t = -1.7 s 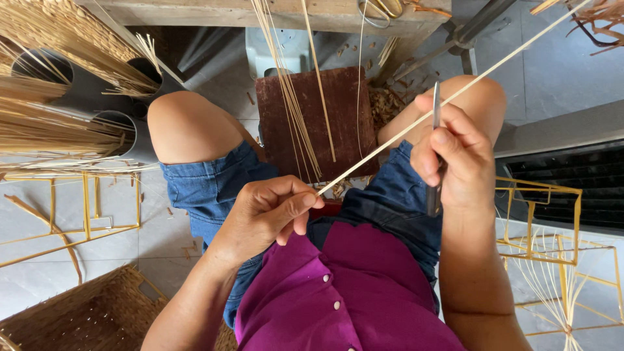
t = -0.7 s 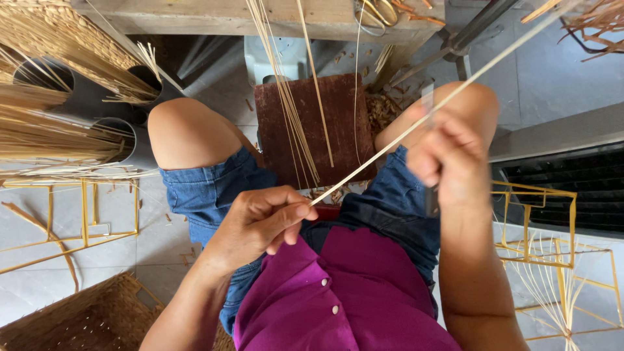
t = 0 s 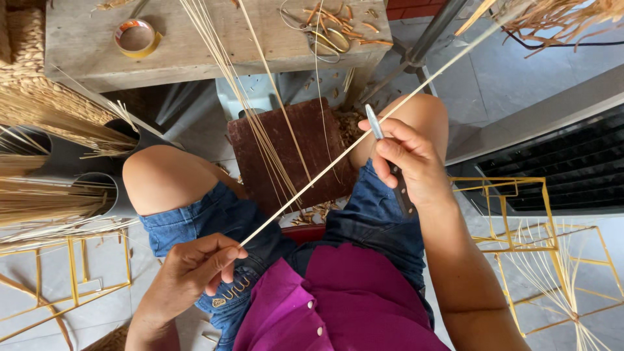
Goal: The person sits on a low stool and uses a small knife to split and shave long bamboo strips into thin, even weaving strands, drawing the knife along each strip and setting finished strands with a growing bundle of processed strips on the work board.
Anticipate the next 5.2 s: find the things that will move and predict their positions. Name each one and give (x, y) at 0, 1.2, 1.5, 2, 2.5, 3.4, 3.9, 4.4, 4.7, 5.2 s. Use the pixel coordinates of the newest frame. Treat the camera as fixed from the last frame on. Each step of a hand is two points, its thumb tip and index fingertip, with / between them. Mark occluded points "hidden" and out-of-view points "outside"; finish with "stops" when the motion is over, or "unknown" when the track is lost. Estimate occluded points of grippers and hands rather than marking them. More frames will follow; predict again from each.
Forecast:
small black-handled knife: (390, 162) (367, 187) (359, 193) (357, 186) (338, 213) (387, 144) (444, 120) (399, 128) (408, 99) (377, 117)
thin bamboo strip: (375, 129) (360, 115) (357, 111) (355, 111) (363, 114) (357, 120) (341, 125) (386, 99) (228, 130) (244, 109)
left hand: (235, 250)/(247, 255) (281, 209)/(292, 202) (278, 210)/(289, 199) (280, 211)/(292, 203) (281, 213)/(295, 207) (280, 220)/(293, 212) (272, 219)/(285, 213) (277, 209)/(291, 204) (226, 145)/(239, 141) (240, 105)/(236, 102)
right hand: (379, 142)/(360, 127) (354, 179)/(352, 127) (349, 182)/(356, 123) (347, 171)/(342, 135) (331, 214)/(314, 187) (388, 126)/(410, 73) (465, 86)/(492, 52) (393, 103)/(384, 85) (403, 74)/(393, 58) (368, 100)/(357, 89)

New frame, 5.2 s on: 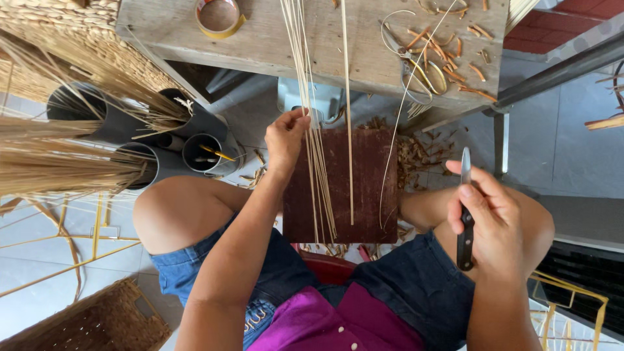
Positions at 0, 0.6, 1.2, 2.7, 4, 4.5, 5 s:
small black-handled knife: (466, 209) (459, 214) (427, 245) (371, 288) outside stops
long pale bamboo strip: (348, 112) (345, 108) (376, 147) hidden outside stops
left hand: (306, 118)/(302, 111) (356, 144)/(345, 129) (388, 191)/(391, 183) outside outside/(370, 343) outside/(373, 348) outside
right hand: (463, 187)/(452, 165) (451, 195)/(438, 184) (409, 228)/(400, 206) (368, 286)/(356, 255) outside/(388, 313) outside/(387, 318) outside/(385, 320)

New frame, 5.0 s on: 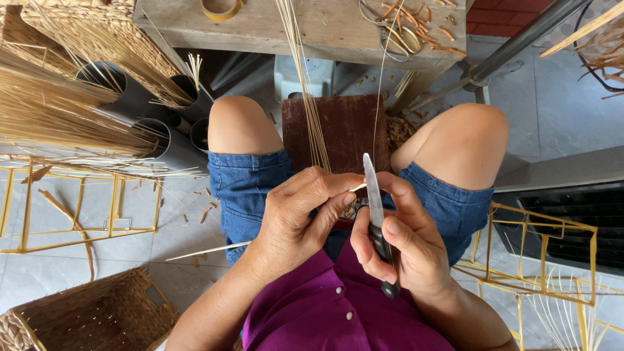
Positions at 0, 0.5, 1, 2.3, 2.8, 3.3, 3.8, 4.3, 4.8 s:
small black-handled knife: (377, 223) (377, 224) (377, 221) (385, 198) (381, 210) (325, 214) (399, 175) (345, 198) (351, 193)
long pale bamboo strip: (263, 237) (263, 238) (263, 238) (317, 196) (371, 151) (353, 147) (420, 97) (365, 106) (357, 93)
left hand: (354, 196)/(360, 179) (347, 198)/(357, 178) (350, 197)/(359, 178) (343, 182)/(352, 170) (379, 158)/(378, 136) outside (409, 102)/(402, 106) (439, 7)/outside (354, 115)/(356, 115)
right hand: (396, 220)/(371, 173) (394, 218)/(370, 177) (393, 214)/(370, 181) (399, 188)/(377, 158) (390, 183)/(366, 156) (324, 199)/(306, 188) (406, 145)/(388, 114) (340, 182)/(329, 171) (343, 172)/(334, 163)

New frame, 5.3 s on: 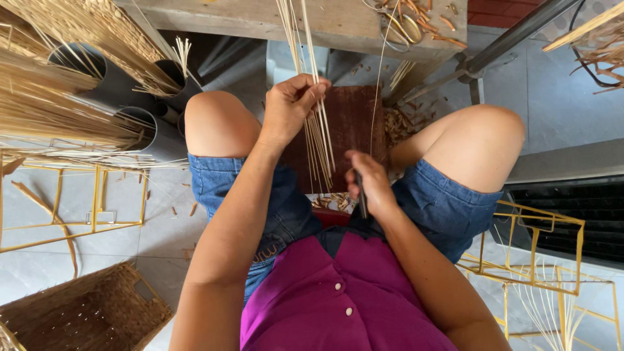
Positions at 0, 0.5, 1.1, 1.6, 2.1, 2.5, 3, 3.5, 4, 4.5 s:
small black-handled knife: (361, 190) (366, 162) (373, 155) (363, 163) (373, 191) (363, 194) (398, 184) (488, 174) (456, 200) (413, 192)
long pale bamboo strip: (317, 86) (342, 84) (351, 81) (337, 81) (392, 101) (429, 133) (410, 160) (334, 184) (99, 144) (196, 138)
left hand: (322, 87)/(327, 88) (336, 106)/(336, 94) (336, 112)/(333, 104) (343, 110)/(345, 99) (314, 186)/(328, 175) (302, 224)/(310, 203) (316, 205)/(323, 201) (232, 215)/(240, 207) (124, 163)/(134, 159) (221, 150)/(207, 140)
right hand: (354, 159)/(345, 155) (348, 149)/(348, 153) (353, 144)/(351, 146) (347, 157)/(344, 155) (370, 186)/(365, 146) (358, 197)/(351, 173) (394, 183)/(390, 159) (493, 162)/(495, 136) (440, 187)/(436, 165) (387, 189)/(387, 183)

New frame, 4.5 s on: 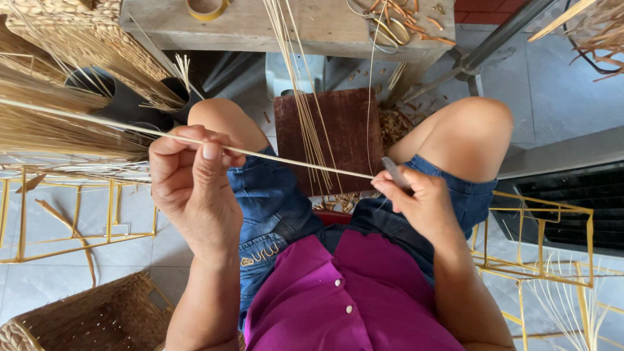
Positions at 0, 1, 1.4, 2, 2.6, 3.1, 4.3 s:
small black-handled knife: (405, 185) (419, 184) (458, 161) (509, 158) (365, 218) (387, 210) (382, 217)
long pale bamboo strip: (190, 140) (256, 207) (278, 215) (270, 226) (279, 213) (265, 228) (261, 226)
left hand: (208, 148)/(196, 139) (336, 203)/(333, 175) (348, 185)/(354, 177) (341, 190)/(351, 174) (344, 178)/(349, 154) (356, 184)/(367, 156) (360, 187)/(365, 161)
right hand: (379, 183)/(379, 177) (389, 183)/(389, 177) (437, 139)/(432, 132) (516, 122)/(496, 134) (359, 202)/(347, 183) (404, 201)/(386, 153) (397, 207)/(380, 164)

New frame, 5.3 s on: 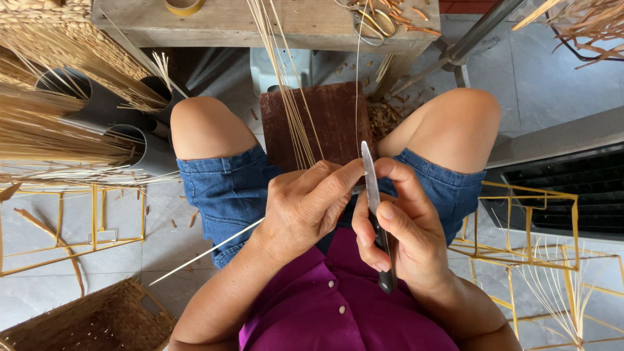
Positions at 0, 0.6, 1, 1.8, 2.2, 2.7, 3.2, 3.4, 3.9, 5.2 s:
small black-handled knife: (375, 215) (381, 211) (383, 204) (366, 207) (327, 223) (367, 188) (335, 203) (357, 185) (377, 178) (367, 166)
long pale bamboo strip: (258, 223) (258, 225) (274, 215) (326, 171) (333, 159) (373, 119) (340, 120) (366, 116) (365, 111) (305, 86)
left hand: (354, 182)/(362, 160) (354, 180)/(358, 165) (350, 179)/(350, 169) (372, 136)/(371, 130) (467, 38)/(451, 26) (360, 130)/(353, 125) (395, 30)/(390, 23) (368, 110)/(358, 85) (369, 103)/(358, 103) outside/(267, 2)
right hand: (391, 207)/(373, 165) (394, 201)/(377, 162) (398, 190)/(379, 153) (369, 180)/(347, 140) (313, 199)/(296, 178) (370, 157)/(353, 136) (329, 182)/(312, 168) (356, 164)/(340, 147) (375, 146)/(358, 123) (357, 147)/(348, 144)

